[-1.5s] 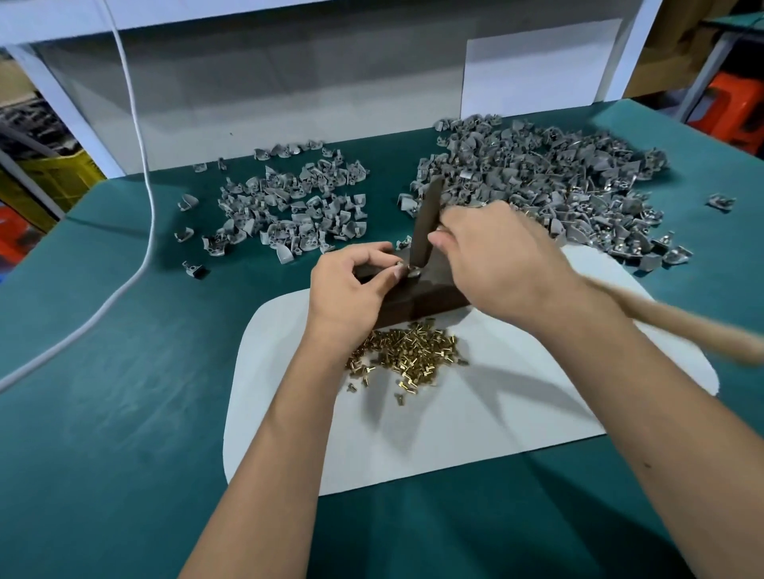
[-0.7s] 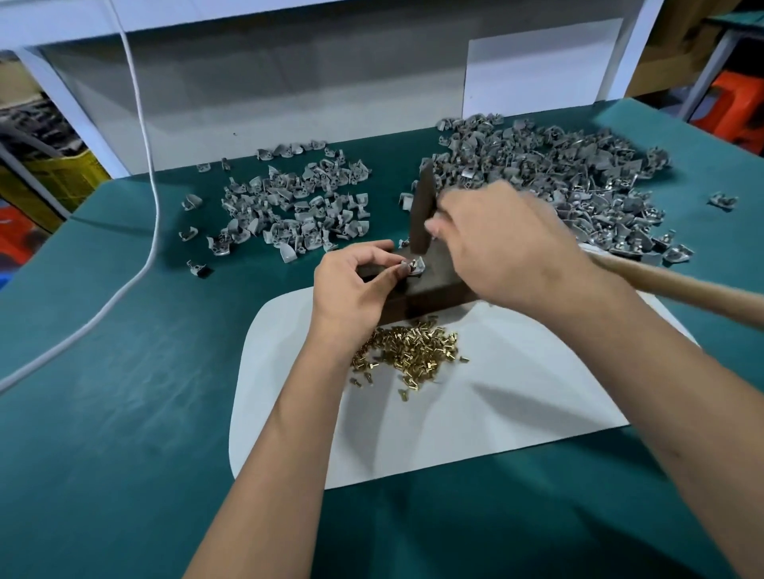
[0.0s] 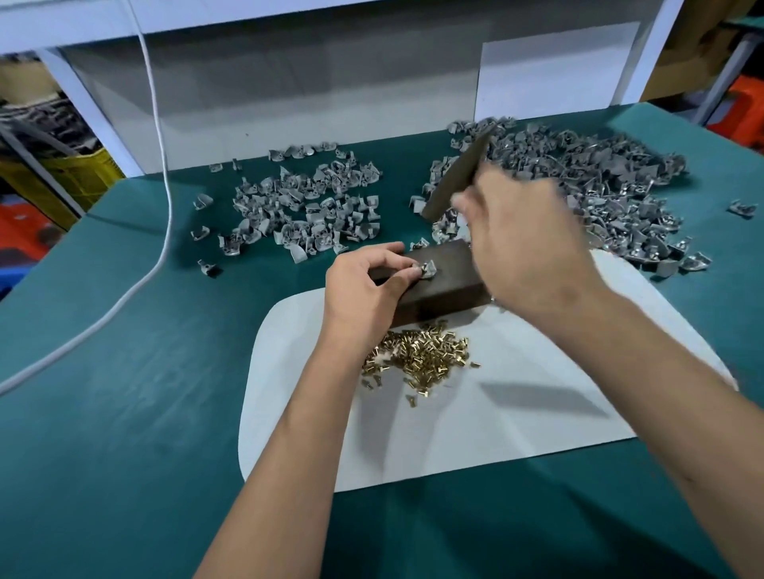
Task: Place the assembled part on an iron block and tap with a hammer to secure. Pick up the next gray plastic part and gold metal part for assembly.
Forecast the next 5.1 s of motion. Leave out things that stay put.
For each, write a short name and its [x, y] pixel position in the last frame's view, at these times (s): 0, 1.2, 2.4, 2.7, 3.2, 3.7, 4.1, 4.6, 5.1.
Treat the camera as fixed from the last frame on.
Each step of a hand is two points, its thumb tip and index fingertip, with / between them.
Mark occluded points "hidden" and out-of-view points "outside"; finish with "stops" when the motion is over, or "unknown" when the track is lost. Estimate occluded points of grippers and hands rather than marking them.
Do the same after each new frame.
hammer with wooden handle: [457, 177] [541, 283] stops
small gray plastic clip: hidden hidden hidden [327, 272] [322, 268] [379, 248] [437, 261] stops
left hand: [412, 270]/[417, 269] [426, 271]/[433, 274] [315, 276]/[320, 258] [328, 276]/[332, 259] [330, 272]/[334, 267] [396, 254]/[391, 231] [438, 279]/[435, 248] [443, 277]/[435, 246] [448, 282]/[433, 256]
right hand: [452, 200]/[462, 209] [559, 300]/[574, 295] [350, 355]/[348, 339] [359, 345]/[337, 350] [364, 338]/[343, 333] [425, 265]/[411, 260] [457, 258]/[465, 222] [451, 264]/[463, 225] [456, 272]/[458, 264]

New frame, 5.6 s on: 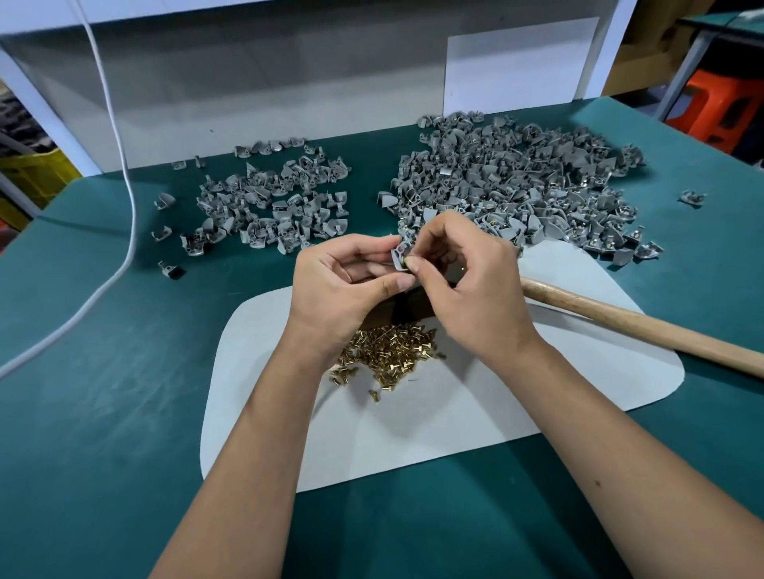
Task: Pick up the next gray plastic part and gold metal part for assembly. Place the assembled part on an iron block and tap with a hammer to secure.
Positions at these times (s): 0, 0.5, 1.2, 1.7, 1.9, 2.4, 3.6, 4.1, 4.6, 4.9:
hammer with wooden handle: [528, 288] [528, 288] [528, 288] [528, 288] [528, 288] [502, 282] [423, 226] [425, 188] [417, 232] [416, 231]
small gray plastic clip: [401, 257] [398, 254] [410, 255] [408, 256] [397, 253] [394, 282] [407, 279] stops
left hand: [413, 282]/[400, 245] [405, 279]/[394, 245] [415, 277]/[408, 257] [419, 275]/[404, 245] [400, 263]/[399, 241] [365, 270]/[387, 251] [397, 284]/[397, 276] stops
right hand: [414, 257]/[421, 252] [412, 254]/[413, 248] [429, 252]/[425, 255] [424, 256]/[418, 257] [455, 226]/[453, 236] [517, 300]/[532, 290] [435, 233]/[458, 265] [426, 208]/[446, 235] [427, 236]/[460, 260] [426, 235]/[456, 259]

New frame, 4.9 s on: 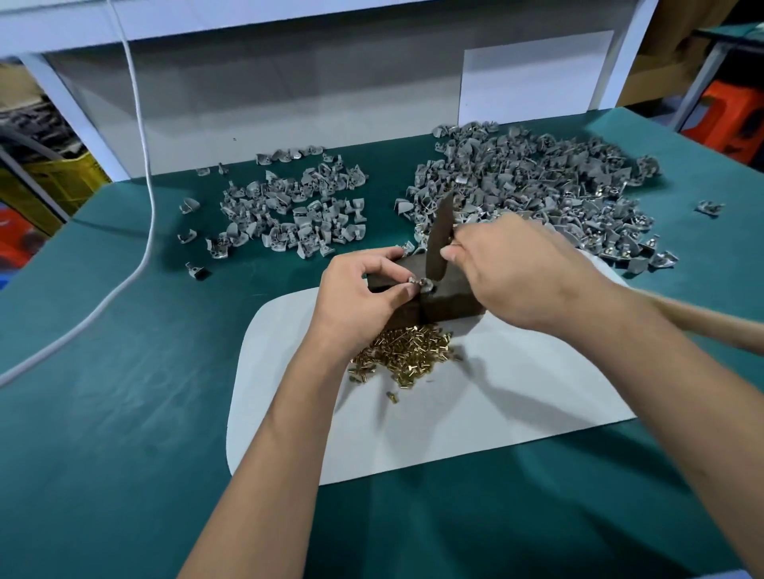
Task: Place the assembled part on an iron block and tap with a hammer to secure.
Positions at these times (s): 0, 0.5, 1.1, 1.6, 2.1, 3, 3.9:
hammer with wooden handle: [439, 236] [428, 245] [434, 230] [517, 253] [523, 302] [458, 243] [441, 221]
left hand: [414, 290]/[417, 282] [413, 289]/[413, 282] [413, 290]/[413, 282] [414, 278]/[418, 278] [412, 274]/[417, 276] [406, 269]/[416, 254] [406, 271]/[415, 259]
right hand: [446, 241]/[475, 264] [434, 243]/[448, 260] [437, 242]/[452, 253] [521, 265]/[556, 270] [491, 252]/[491, 255] [471, 255]/[478, 253] [441, 235]/[460, 252]

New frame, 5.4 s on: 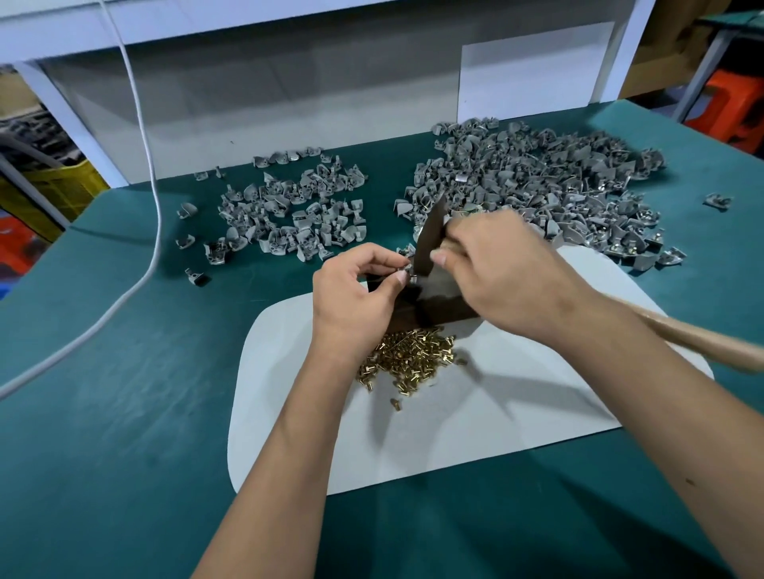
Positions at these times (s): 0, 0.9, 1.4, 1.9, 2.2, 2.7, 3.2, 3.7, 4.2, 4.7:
hammer with wooden handle: [430, 235] [451, 202] [442, 218] [448, 178] [445, 178] [501, 227] [531, 276] [539, 271] stops
left hand: [401, 276]/[408, 266] [413, 274]/[417, 256] [404, 283]/[407, 275] [403, 284]/[406, 278] [404, 283]/[405, 277] [404, 281]/[410, 283] [410, 281]/[414, 282] [403, 268]/[409, 274] [302, 254]/[309, 256] [289, 261]/[293, 255]
right hand: [433, 246]/[457, 263] [447, 216]/[458, 234] [442, 225]/[459, 238] [436, 205]/[447, 210] [440, 197]/[453, 206] [500, 240]/[513, 248] [560, 292]/[556, 290] [421, 267]/[426, 265] [399, 232]/[419, 233] [354, 253]/[344, 238]

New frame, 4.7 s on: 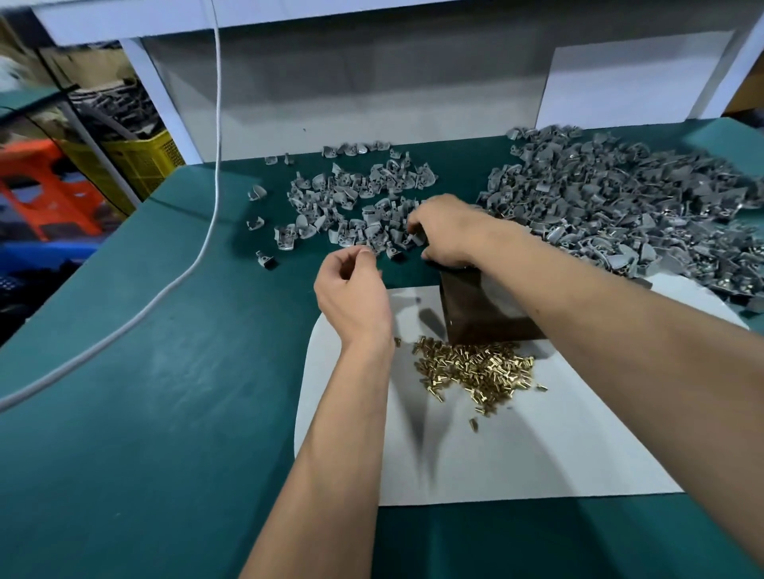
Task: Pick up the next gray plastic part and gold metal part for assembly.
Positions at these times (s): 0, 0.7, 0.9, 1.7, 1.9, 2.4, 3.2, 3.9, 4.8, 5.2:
small gray plastic clip: hidden [399, 241] [366, 247] [405, 236] [442, 242] [499, 268] [514, 273] [510, 275] [505, 280] [506, 281]
small gold metal pin: hidden hidden hidden hidden hidden [503, 283] [512, 281] [519, 280] [513, 285] hidden
left hand: [365, 255]/[370, 250] [401, 250]/[397, 241] [368, 253]/[359, 250] [402, 247]/[399, 230] [440, 254]/[441, 225] [489, 281]/[498, 262] [495, 289]/[503, 272] [517, 290]/[511, 264] [510, 303]/[511, 275] [514, 303]/[511, 278]
right hand: [424, 254]/[413, 238] [405, 266]/[397, 243] [390, 314]/[405, 301] [472, 265]/[466, 264] [530, 269]/[509, 269] [512, 276]/[517, 254] [524, 282]/[532, 270] [528, 272]/[526, 262] [524, 284]/[518, 281] [525, 284]/[520, 281]

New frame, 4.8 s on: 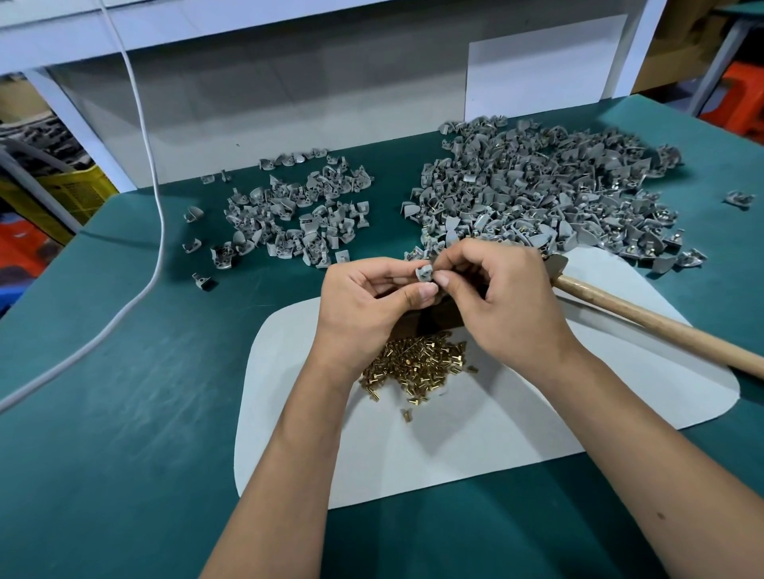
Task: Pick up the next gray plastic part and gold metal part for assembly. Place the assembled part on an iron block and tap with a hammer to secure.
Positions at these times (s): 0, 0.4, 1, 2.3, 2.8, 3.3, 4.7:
hammer with wooden handle: [554, 270] [554, 270] [543, 280] [434, 249] [430, 225] [429, 246] [544, 284]
small gray plastic clip: [424, 273] [425, 274] [428, 287] [423, 292] [429, 290] stops
left hand: [432, 294]/[429, 268] [435, 294]/[429, 270] [420, 293]/[419, 280] [416, 297]/[415, 291] [419, 297]/[418, 289] [419, 294]/[416, 285] [417, 287]/[422, 286]
right hand: [442, 274]/[436, 273] [444, 274]/[438, 273] [548, 285]/[574, 285] [428, 245]/[446, 255] [426, 225]/[451, 235] [421, 250]/[443, 264] [558, 301]/[571, 304]

